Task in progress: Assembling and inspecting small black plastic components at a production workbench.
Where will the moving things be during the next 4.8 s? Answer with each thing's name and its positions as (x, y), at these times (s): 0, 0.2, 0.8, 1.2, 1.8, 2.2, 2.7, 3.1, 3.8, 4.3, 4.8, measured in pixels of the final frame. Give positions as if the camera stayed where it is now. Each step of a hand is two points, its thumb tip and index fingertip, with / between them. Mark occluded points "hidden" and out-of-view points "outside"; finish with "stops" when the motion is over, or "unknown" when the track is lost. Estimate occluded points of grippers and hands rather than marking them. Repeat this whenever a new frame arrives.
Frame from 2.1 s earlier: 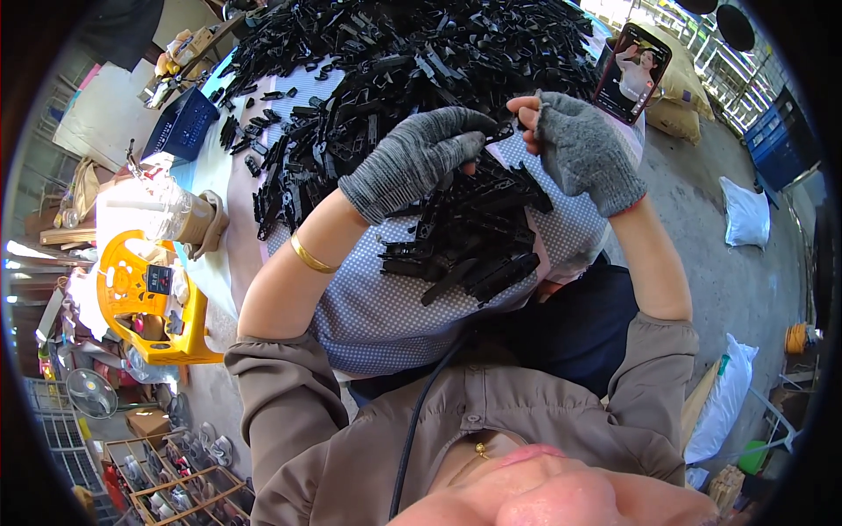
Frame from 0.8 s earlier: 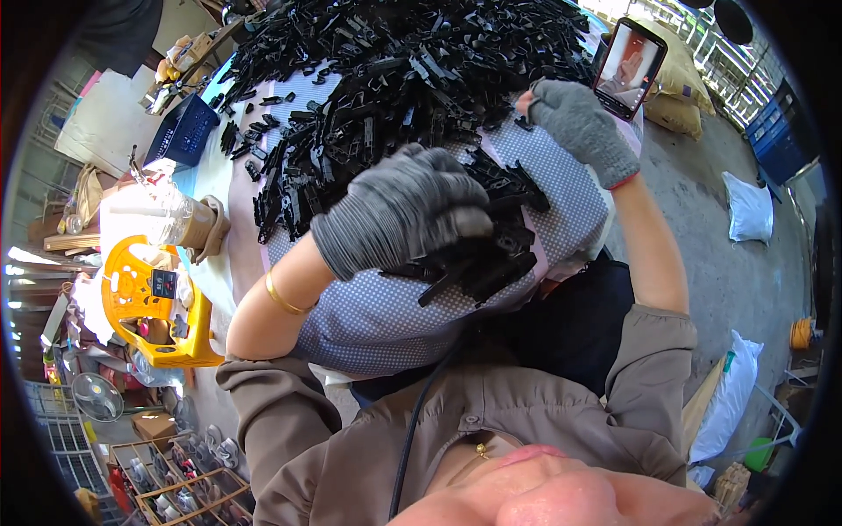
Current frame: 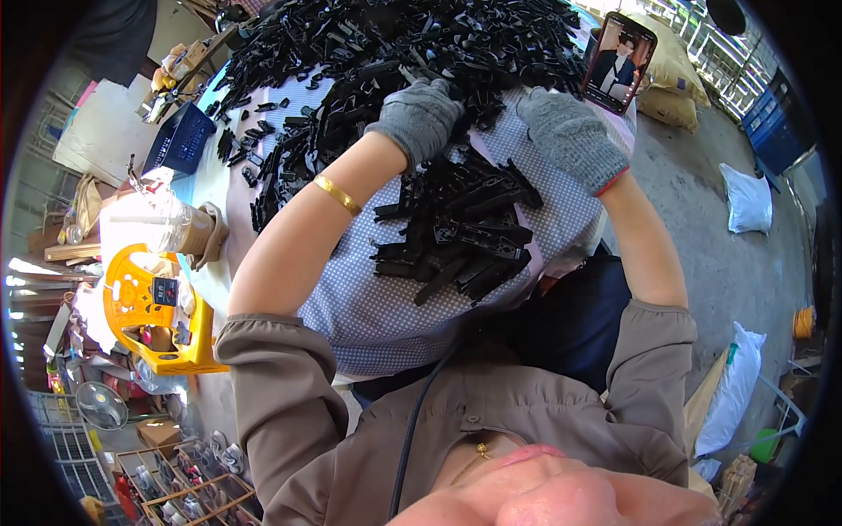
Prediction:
black plastic clip: hidden hidden (390, 61) (430, 125) (444, 140) (445, 144) (491, 195) hidden hidden hidden hidden
black plastic clip: hidden hidden hidden hidden hidden hidden hidden hidden (405, 93) (449, 141) (443, 139)
left hand: (447, 124)/(450, 105) (438, 117)/(450, 104) (403, 71)/(400, 48) (407, 124)/(411, 112) (432, 153)/(436, 151) (438, 156)/(445, 154) (479, 210)/(477, 193) (455, 135)/(453, 120) (402, 108)/(407, 92) (435, 157)/(445, 139) (431, 156)/(435, 149)
right hand: (534, 121)/(531, 109) (525, 130)/(523, 125) (472, 119)/(463, 112) (449, 124)/(439, 114) (464, 118)/(452, 121) (464, 112)/(455, 123) (493, 52)/(431, 106) (502, 105)/(503, 99) (489, 106)/(489, 95) (456, 118)/(452, 125) (453, 122)/(462, 140)

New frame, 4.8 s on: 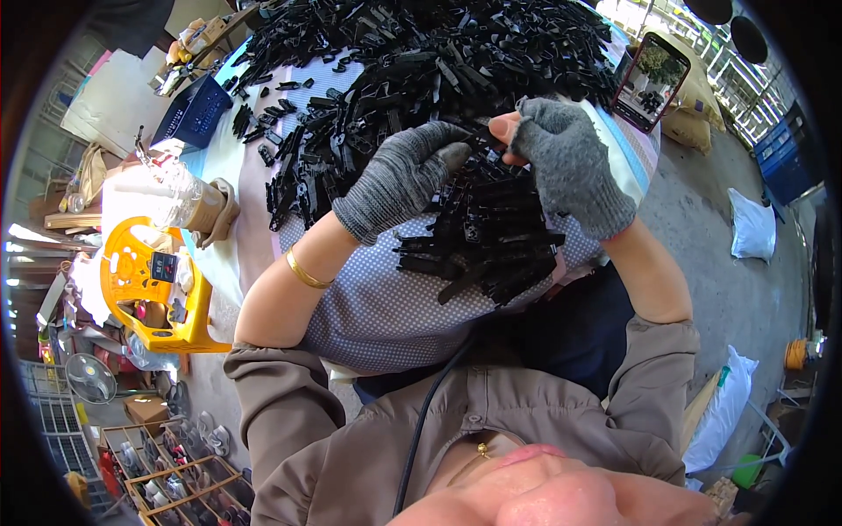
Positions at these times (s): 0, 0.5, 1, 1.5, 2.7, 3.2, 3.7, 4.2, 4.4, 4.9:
black plastic clip: hidden hidden hidden (455, 107) (467, 129) (399, 131) (451, 134) (463, 136) (458, 140) hidden
left hand: (467, 153)/(469, 145) (504, 212)/(514, 194) (458, 139)/(468, 132) (455, 134)/(454, 106) (450, 137)/(457, 135) (396, 110)/(408, 107) (433, 144)/(444, 133) (443, 152)/(450, 137) (444, 156)/(449, 146) (476, 191)/(483, 174)
right hand: (497, 120)/(501, 139) (484, 122)/(453, 164) (540, 105)/(543, 101) (544, 117)/(542, 110) (506, 128)/(499, 124) (453, 144)/(461, 128) (466, 138)/(461, 129) (482, 122)/(473, 121) (477, 125)/(469, 126) (450, 103)/(412, 134)

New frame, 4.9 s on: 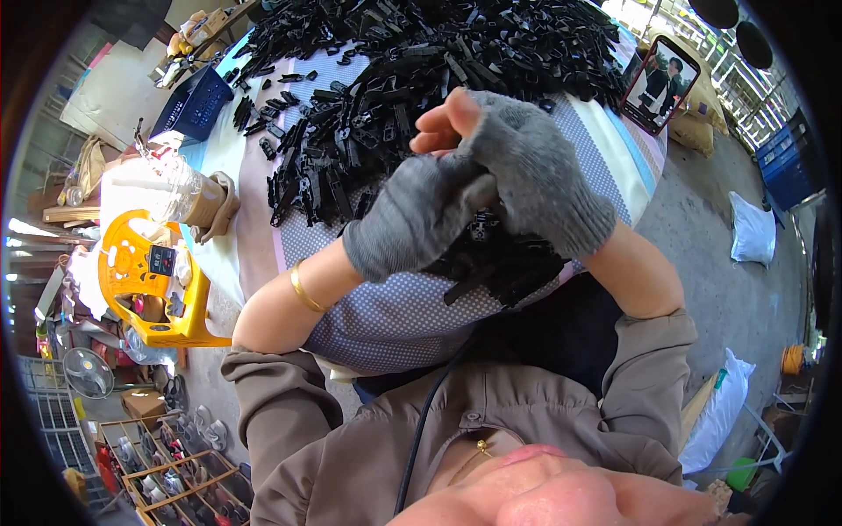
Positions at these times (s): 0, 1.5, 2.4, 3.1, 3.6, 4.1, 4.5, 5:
bunch of assembled black plastic clips: (500, 260) (500, 260) (500, 260) (492, 257) (526, 296) (532, 325) (494, 256) (488, 272)
heap of loose black plastic parts: (416, 76) (416, 76) (416, 76) (416, 76) (416, 76) (416, 76) (416, 76) (389, 107)
black plastic clip: hidden (498, 123) (499, 211) hidden hidden hidden hidden hidden
left hand: (490, 191)/(496, 173) (484, 135)/(487, 134) (477, 225)/(475, 196) (460, 307)/(443, 206) (495, 345)/(519, 290) (483, 365)/(528, 351) (344, 251)/(313, 202) (380, 227)/(335, 140)
right hand: (471, 99)/(426, 129) (516, 102)/(516, 120) (546, 81)/(498, 109) (535, 250)/(512, 198) (542, 340)/(544, 281) (546, 365)/(556, 347) (489, 255)/(492, 186) (514, 318)/(516, 286)

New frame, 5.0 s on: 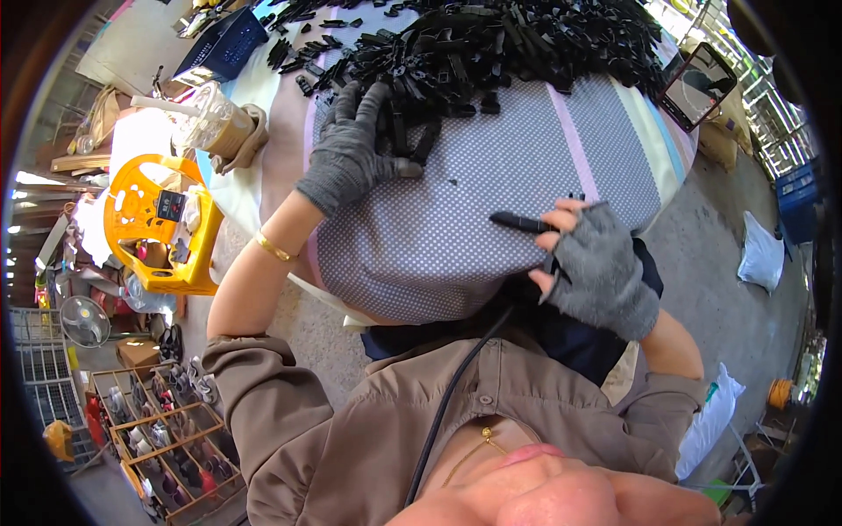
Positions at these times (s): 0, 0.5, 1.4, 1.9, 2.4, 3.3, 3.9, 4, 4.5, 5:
heap of loose black plastic parts: (441, 55) (481, 39) stops
black plastic clip: hidden hidden (517, 143) (511, 138) (533, 133) (543, 167) (521, 195) stops
black plastic clip: hidden hidden hidden hidden hidden hidden hidden (447, 86) (514, 142) (520, 129)
left hand: (415, 172)/(379, 82) (473, 111)/(449, 40) (502, 145)/(510, 105) (510, 157)/(515, 122) (517, 147)/(523, 141) (544, 191)/(543, 177) (452, 113)/(436, 100) (456, 99)/(444, 85) (510, 154)/(514, 142) (511, 142)/(518, 134)
right hand: (545, 277)/(551, 243) (573, 284)/(589, 269) (571, 111)/(566, 93) (565, 154)/(562, 139) (556, 121)/(550, 130) (541, 81)/(502, 118) (539, 105)/(539, 90) (546, 114)/(546, 98) (560, 126)/(563, 107) (539, 106)/(530, 109)

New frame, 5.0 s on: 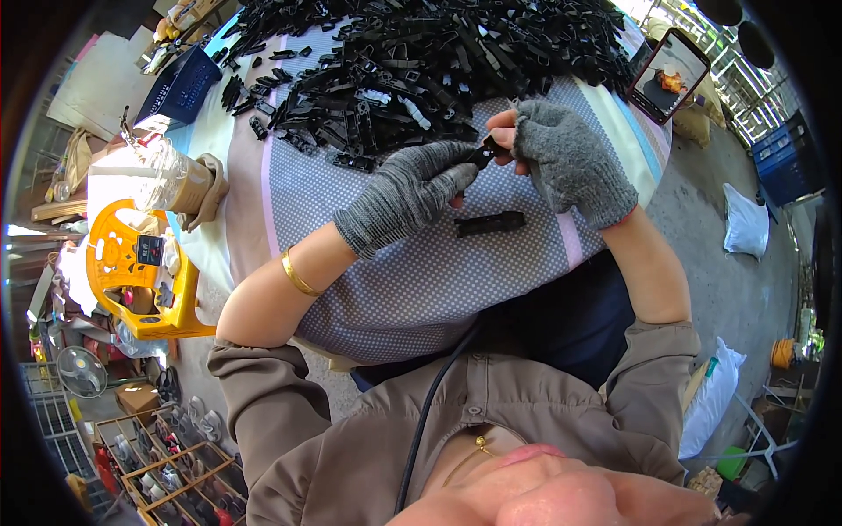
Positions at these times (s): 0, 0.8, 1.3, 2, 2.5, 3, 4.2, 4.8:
black plastic clip: (482, 154) (494, 186) (494, 224) stops
black plastic clip: hidden hidden hidden (469, 154) (484, 156) (480, 156) (492, 218) (492, 218)
left hand: (474, 171)/(481, 157) (495, 197)/(499, 174) (500, 221)/(475, 189) (470, 177)/(469, 152) (473, 163)/(475, 156) (468, 163)/(471, 165) (421, 156)/(410, 132) (403, 141)/(393, 128)
right hand: (499, 127)/(491, 130) (467, 122)/(443, 167) (538, 76)/(555, 79) (510, 162)/(498, 131) (503, 140)/(487, 140) (500, 142)/(485, 140) (456, 135)/(473, 122) (503, 151)/(509, 137)

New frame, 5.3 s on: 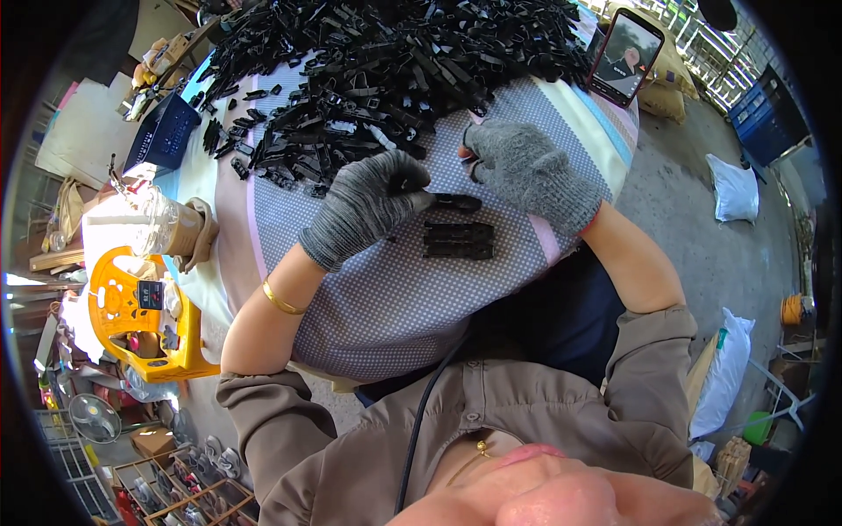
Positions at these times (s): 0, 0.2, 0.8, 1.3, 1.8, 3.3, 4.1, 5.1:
black plastic clip: (454, 203) (444, 195) (446, 166) (445, 167) hidden hidden (436, 248) hidden
black plastic clip: hidden hidden hidden hidden hidden (437, 174) (438, 170) (468, 229)
left hand: (423, 198)/(426, 173) (407, 203)/(403, 184) (422, 183)/(430, 172) (424, 178)/(428, 168) (453, 224)/(461, 206) (423, 199)/(431, 167) (427, 183)/(436, 174) (464, 241)/(461, 210)
right hand: (473, 167)/(474, 154) (472, 176)/(465, 161) (462, 146)/(461, 153) (466, 149)/(458, 161) (405, 163)/(394, 194) (455, 152)/(448, 155) (451, 149)/(444, 149) (439, 100)/(432, 109)

